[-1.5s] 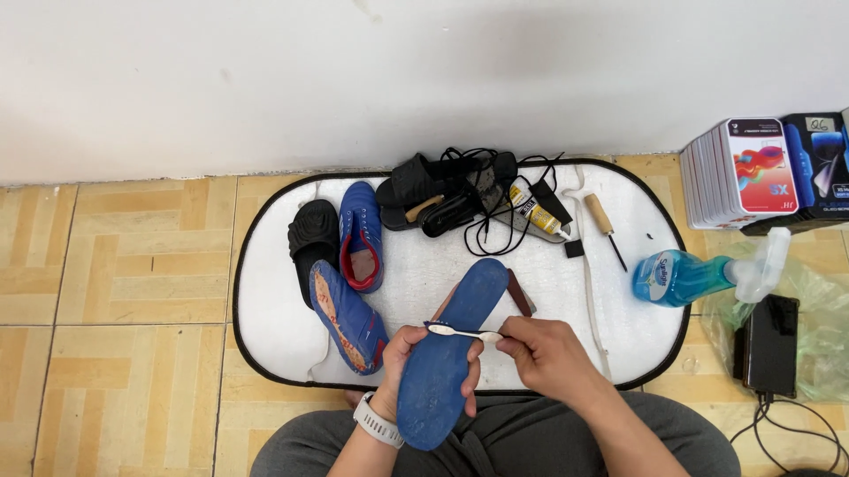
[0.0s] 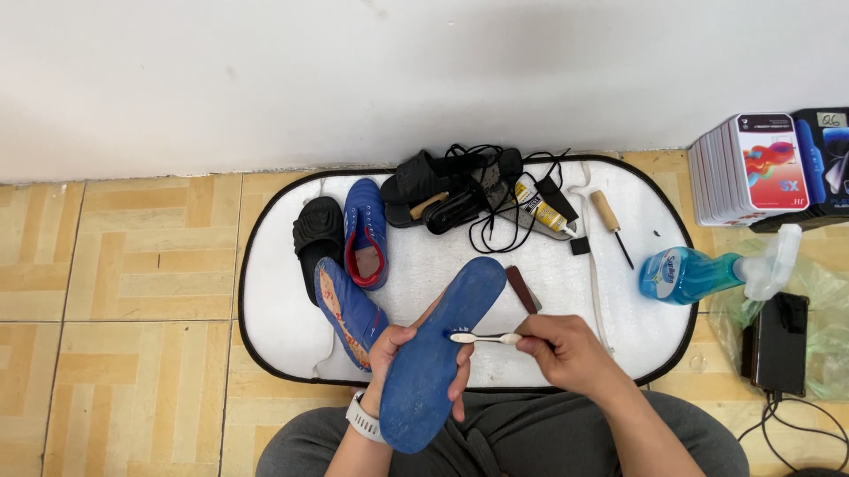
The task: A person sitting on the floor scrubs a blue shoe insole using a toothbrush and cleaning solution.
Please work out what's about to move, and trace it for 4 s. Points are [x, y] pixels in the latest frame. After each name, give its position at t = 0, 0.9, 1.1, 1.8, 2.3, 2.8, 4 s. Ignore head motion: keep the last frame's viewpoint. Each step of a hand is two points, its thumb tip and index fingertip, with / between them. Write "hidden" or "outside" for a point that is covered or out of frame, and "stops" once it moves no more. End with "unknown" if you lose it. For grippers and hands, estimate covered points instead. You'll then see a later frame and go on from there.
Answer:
blue shoe insole: [439, 355] [449, 364] [451, 381] [447, 408] [434, 358] [437, 342] [427, 328]
white and blue toothbrush: [511, 339] [542, 284] [501, 344] [540, 307] [543, 307] [568, 318] [568, 318]
left hand: [416, 331]/[464, 291] [433, 332]/[473, 337] [436, 349]/[472, 327] [420, 366]/[477, 389] [410, 333]/[454, 339] [415, 326]/[450, 310] [406, 319]/[437, 301]
right hand: [524, 332]/[522, 340] [548, 300]/[552, 308] [522, 343]/[522, 347] [548, 329]/[555, 330] [561, 323]/[562, 308] [837, 390]/[804, 394] [818, 381]/[831, 342]

